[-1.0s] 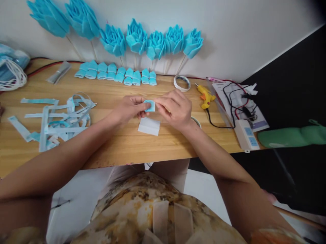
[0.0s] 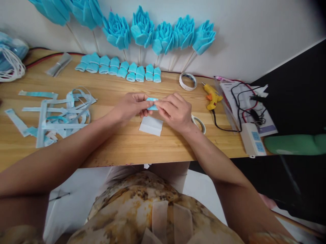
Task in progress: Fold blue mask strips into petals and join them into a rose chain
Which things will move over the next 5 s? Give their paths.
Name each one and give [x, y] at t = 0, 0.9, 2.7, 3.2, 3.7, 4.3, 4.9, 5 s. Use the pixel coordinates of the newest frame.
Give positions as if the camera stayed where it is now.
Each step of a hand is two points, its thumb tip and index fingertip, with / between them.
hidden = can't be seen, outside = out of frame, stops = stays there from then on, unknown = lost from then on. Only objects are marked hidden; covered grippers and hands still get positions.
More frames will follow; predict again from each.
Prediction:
left hand: [158, 103]/[152, 106] [155, 104]/[150, 110] [155, 109]/[149, 114] [157, 108]/[150, 113] [156, 108]/[151, 114] [158, 107]/[152, 113] [161, 111]/[152, 116] [161, 111]/[153, 117]
right hand: [160, 105]/[154, 105] [158, 105]/[152, 94] [188, 82]/[181, 76] [185, 106]/[182, 105] [187, 104]/[184, 105] [182, 98]/[176, 100] [166, 106]/[160, 106] [165, 106]/[159, 107]

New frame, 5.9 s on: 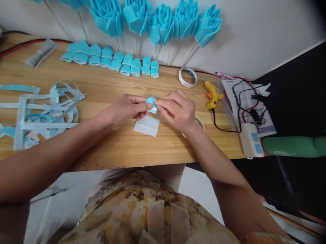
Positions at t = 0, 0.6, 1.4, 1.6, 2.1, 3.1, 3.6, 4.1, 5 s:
folded blue mask petal: [151, 104] [153, 102] [153, 107] [158, 103] [159, 108] [154, 104] [151, 110] [154, 112] [154, 109]
left hand: [155, 106]/[146, 114] [156, 106]/[147, 112] [157, 110]/[148, 115] [156, 106]/[150, 109] [156, 110]/[150, 113] [155, 109]/[145, 111] [156, 105]/[149, 108] [155, 105]/[149, 110] [152, 102]/[147, 107]
right hand: [158, 106]/[152, 104] [163, 98]/[155, 87] [155, 106]/[151, 92] [160, 99]/[157, 88] [160, 99]/[155, 90] [158, 103]/[155, 85] [151, 111]/[149, 91] [155, 108]/[150, 92] [155, 107]/[155, 110]

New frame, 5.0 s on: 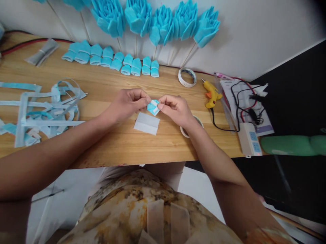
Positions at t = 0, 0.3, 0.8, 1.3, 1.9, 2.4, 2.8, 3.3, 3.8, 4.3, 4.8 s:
folded blue mask petal: [154, 107] [155, 102] [154, 98] [164, 81] [164, 70] [164, 69] stops
white and blue mask rectangle: [147, 123] [147, 123] [147, 123] [147, 123] [147, 123] [147, 123] [147, 123] [147, 123] [147, 123] [142, 119] [148, 95]
left hand: [153, 100]/[147, 105] [156, 98]/[148, 104] [155, 100]/[147, 103] [149, 95]/[142, 105] [149, 98]/[144, 106] [148, 101]/[144, 108] [150, 101]/[146, 109] [150, 101]/[146, 108] [148, 102]/[146, 108] [148, 93]/[152, 95] [149, 100]/[151, 84]
right hand: [155, 105]/[155, 109] [158, 101]/[157, 105] [158, 100]/[157, 105] [166, 84]/[168, 89] [169, 63]/[172, 66] [169, 73]/[167, 74] [167, 69]/[165, 71] [166, 72]/[164, 74] [168, 73]/[163, 73] [150, 118]/[152, 119] [157, 92]/[155, 78]

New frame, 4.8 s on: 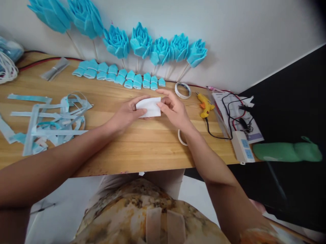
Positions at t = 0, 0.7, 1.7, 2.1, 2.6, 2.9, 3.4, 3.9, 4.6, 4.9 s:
white and blue mask rectangle: [149, 107] [147, 104] [147, 103] [146, 104] [149, 106] [151, 103] [150, 107] [152, 117] stops
white tape roll: [183, 89] [183, 89] [183, 89] [183, 89] [183, 89] [183, 89] [183, 89] [183, 89] [166, 98] [165, 98]
left hand: [150, 111]/[152, 97] [149, 109]/[146, 91] [153, 111]/[145, 88] [148, 110]/[146, 91] [150, 111]/[146, 90] [147, 107]/[140, 85] [143, 108]/[144, 92] [144, 104]/[147, 91] [155, 93]/[155, 94] [155, 96]/[154, 98]
right hand: [157, 104]/[156, 92] [155, 110]/[155, 112] [157, 110]/[157, 112] [155, 109]/[156, 109] [154, 112]/[151, 98] [155, 112]/[151, 98] [154, 115]/[148, 98] [184, 97]/[179, 94] [166, 99]/[159, 97] [167, 98]/[160, 97]

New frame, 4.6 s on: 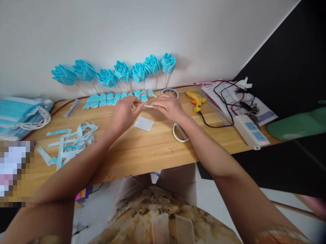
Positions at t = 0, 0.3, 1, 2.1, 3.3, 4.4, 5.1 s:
white-handled scissors: [178, 131] [178, 131] [176, 125] [158, 120] [155, 120] [160, 128] [160, 124]
white tape roll: [151, 106] [150, 106] [146, 98] [152, 97] [152, 104] [147, 104] [151, 106]
left hand: [141, 104]/[142, 105] [142, 107]/[142, 108] [136, 101]/[135, 105] [140, 103]/[139, 106] [151, 115]/[144, 105] [144, 107]/[143, 118] [146, 112]/[147, 121]
right hand: [152, 106]/[148, 106] [152, 106]/[148, 106] [176, 129]/[179, 127] [164, 124]/[153, 123] [159, 116]/[150, 123] [172, 128]/[154, 132] [171, 120]/[157, 133]

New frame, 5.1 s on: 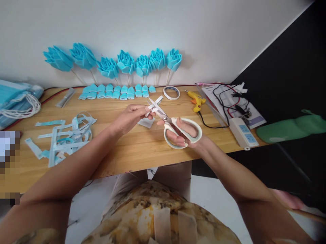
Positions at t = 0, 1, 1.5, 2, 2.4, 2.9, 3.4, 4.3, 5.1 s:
white and blue mask rectangle: [146, 122] [146, 122] [146, 122] [146, 122] [146, 122] [143, 119] [134, 119] [134, 115] [136, 115]
white-handled scissors: [169, 121] [192, 132] [215, 123] [190, 127] [173, 130] [170, 138] stops
white tape roll: [156, 102] [165, 97] [167, 95] [168, 93] stops
left hand: [151, 107]/[150, 117] [167, 103]/[165, 107] unknown
right hand: [178, 118]/[161, 130] [191, 146]/[173, 133] [219, 131]/[200, 128] [192, 124]/[186, 133] [179, 125]/[179, 132] [148, 116]/[149, 117] [140, 112]/[136, 111] [144, 120]/[145, 122] [146, 118]/[147, 121]

